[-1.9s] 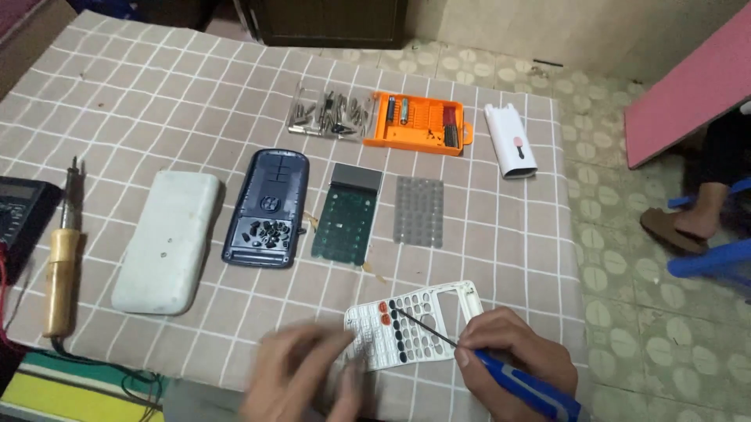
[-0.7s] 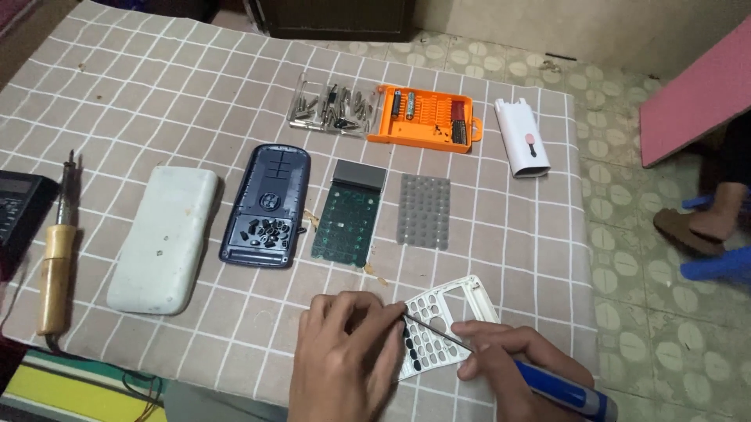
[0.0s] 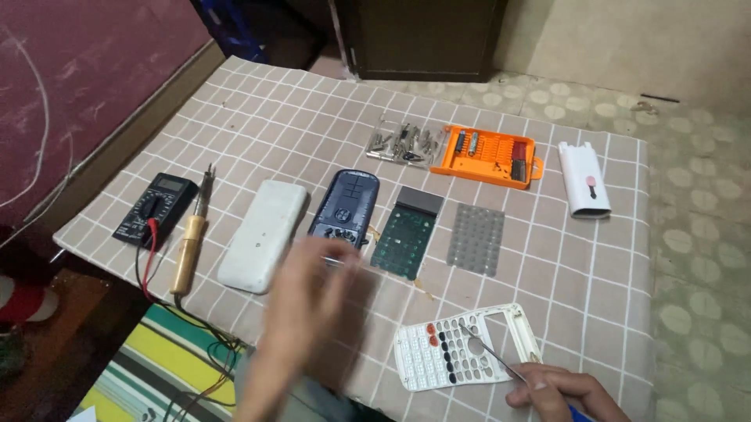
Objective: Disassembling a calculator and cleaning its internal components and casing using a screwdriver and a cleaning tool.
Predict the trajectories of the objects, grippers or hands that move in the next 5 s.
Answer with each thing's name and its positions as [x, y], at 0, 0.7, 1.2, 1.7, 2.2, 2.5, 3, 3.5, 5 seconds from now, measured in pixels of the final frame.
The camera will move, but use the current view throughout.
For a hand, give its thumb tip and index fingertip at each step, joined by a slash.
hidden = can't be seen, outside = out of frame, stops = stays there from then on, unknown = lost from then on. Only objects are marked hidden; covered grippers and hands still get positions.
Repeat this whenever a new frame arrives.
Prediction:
blue-handled screwdriver: [552, 401] [541, 411] [549, 412] [549, 406] [553, 420] [553, 420] [559, 419] [560, 417] [567, 421]
left hand: [365, 273]/[372, 270] [428, 338]/[437, 313] [432, 340]/[437, 330] [343, 246]/[344, 235] [440, 361]/[444, 326] [446, 360]/[448, 330] [432, 336]/[434, 332] [347, 253]/[347, 242] [426, 340]/[430, 340]
right hand: [536, 368]/[519, 390] [512, 370]/[496, 405] [522, 373]/[501, 403] [529, 367]/[509, 395] [526, 379]/[510, 406] [522, 380]/[508, 414] [539, 387]/[531, 414] [537, 376]/[526, 408] [553, 412]/[539, 409]

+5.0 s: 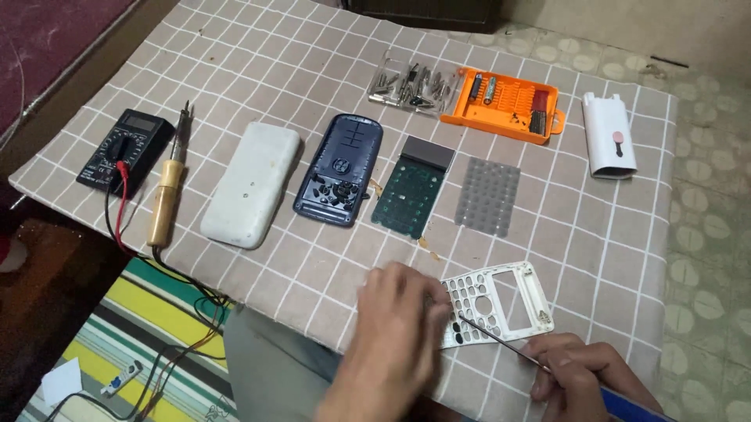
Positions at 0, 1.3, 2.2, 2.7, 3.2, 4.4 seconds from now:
blue-handled screwdriver: [577, 386] [589, 403] [575, 375] [574, 371] [598, 410] [581, 380]
left hand: [434, 300]/[438, 301] [463, 338]/[467, 316] [458, 331]/[459, 331] [313, 189]/[311, 171] [460, 340]/[466, 316] [467, 340]/[461, 328]
right hand: [562, 375]/[548, 372] [553, 364]/[545, 393] [582, 355]/[572, 390] [589, 346]/[554, 365] [567, 383]/[567, 398] [588, 355]/[597, 379]

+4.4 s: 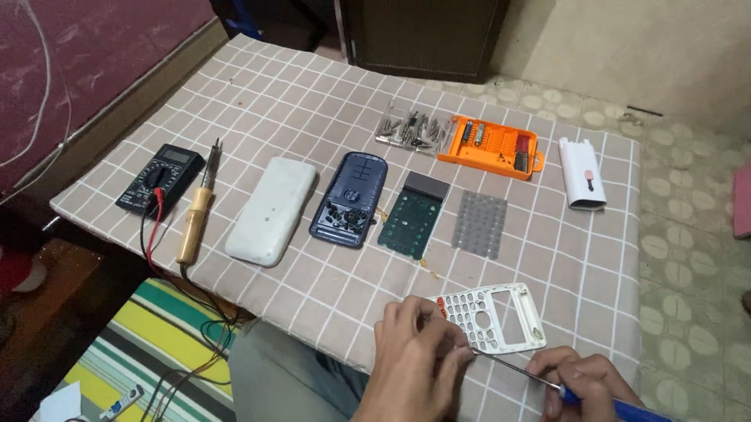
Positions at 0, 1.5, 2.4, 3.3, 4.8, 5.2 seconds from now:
blue-handled screwdriver: [568, 394] [580, 410] [580, 418] [575, 416] [579, 411] [579, 406]
white calculator front casing: [475, 321] [499, 331] stops
left hand: [461, 349]/[456, 338] [460, 361]/[475, 299] [466, 357]/[473, 349] [477, 357]/[476, 342] [469, 346]/[481, 324] [474, 348]/[478, 334]
right hand: [574, 369]/[582, 392] [549, 392]/[550, 393] [546, 382]/[559, 401] [545, 378]/[550, 399] [546, 378]/[549, 389] [543, 371]/[546, 382]

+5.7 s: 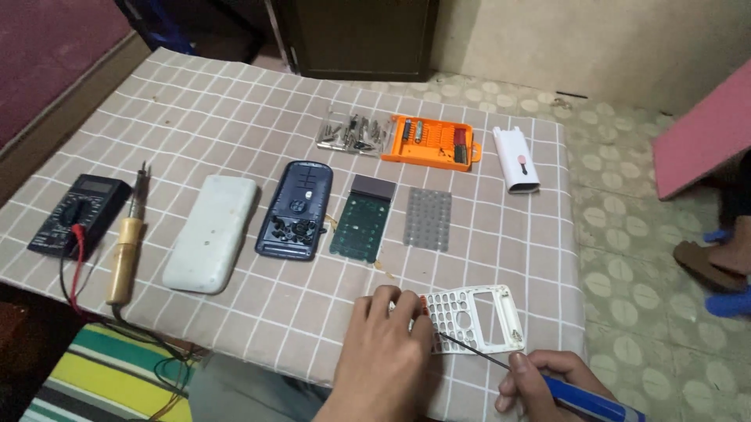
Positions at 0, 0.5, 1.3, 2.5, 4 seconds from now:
blue-handled screwdriver: [540, 381] [544, 384] [547, 381] [524, 379] [531, 375]
left hand: [424, 360]/[422, 325] [424, 368]/[425, 321] [307, 201]/[308, 185] [427, 337]/[426, 314] [426, 329]/[425, 321]
right hand: [512, 348]/[506, 372] [519, 350]/[515, 367] [523, 348]/[523, 361] [494, 353]/[499, 362] [507, 348]/[496, 376]

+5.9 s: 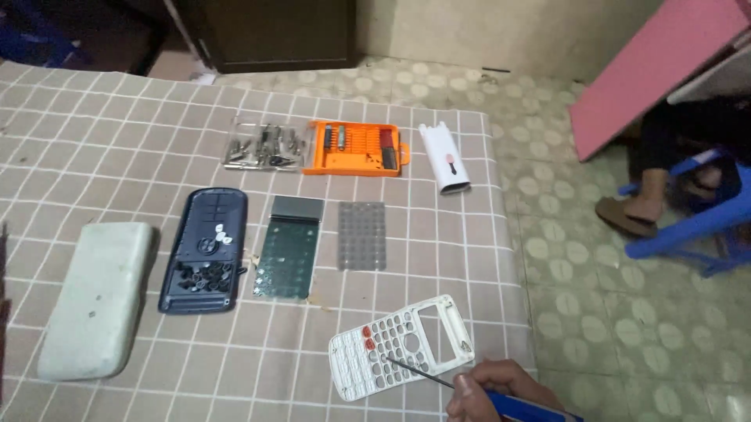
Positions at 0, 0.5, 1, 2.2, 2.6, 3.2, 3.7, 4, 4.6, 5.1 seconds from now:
blue-handled screwdriver: [483, 397] [504, 402] [485, 394] [507, 392] [501, 393] [476, 401] [460, 417] [458, 409] [481, 375] [477, 395]
white calculator front casing: [400, 348] [400, 348] [400, 348] [400, 348] [400, 348] [426, 346] [428, 339] stops
orange calculator key: [366, 332] [366, 332] [366, 332] [366, 332] [366, 332] [366, 332] [394, 330] hidden hidden hidden
right hand: [463, 381]/[453, 408] [480, 374]/[478, 388] [464, 377]/[468, 381] [488, 369]/[487, 376] [476, 375]/[478, 377] [445, 392]/[455, 385] [438, 409]/[436, 407] [438, 405]/[437, 400] [456, 382]/[451, 359] [453, 396]/[453, 378]

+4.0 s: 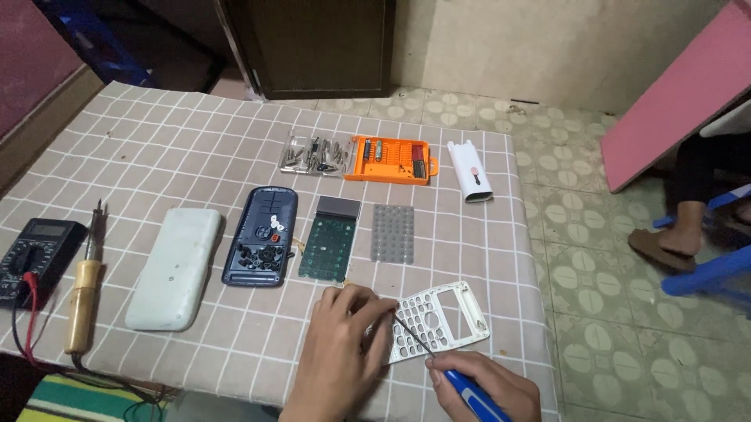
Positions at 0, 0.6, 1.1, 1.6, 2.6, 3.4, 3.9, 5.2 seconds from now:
blue-handled screwdriver: [451, 374] [476, 359] [470, 370] [496, 380] hidden hidden [464, 356] [487, 372]
left hand: [387, 319]/[396, 299] [357, 280]/[357, 278] [301, 258]/[303, 240] [393, 366]/[389, 316] [392, 346]/[392, 335] [321, 304]/[331, 296] [272, 235]/[271, 234] [278, 226]/[280, 224]
right hand: [433, 373]/[431, 367] [454, 367]/[448, 347] [449, 372]/[448, 357] [471, 357]/[467, 366] unknown

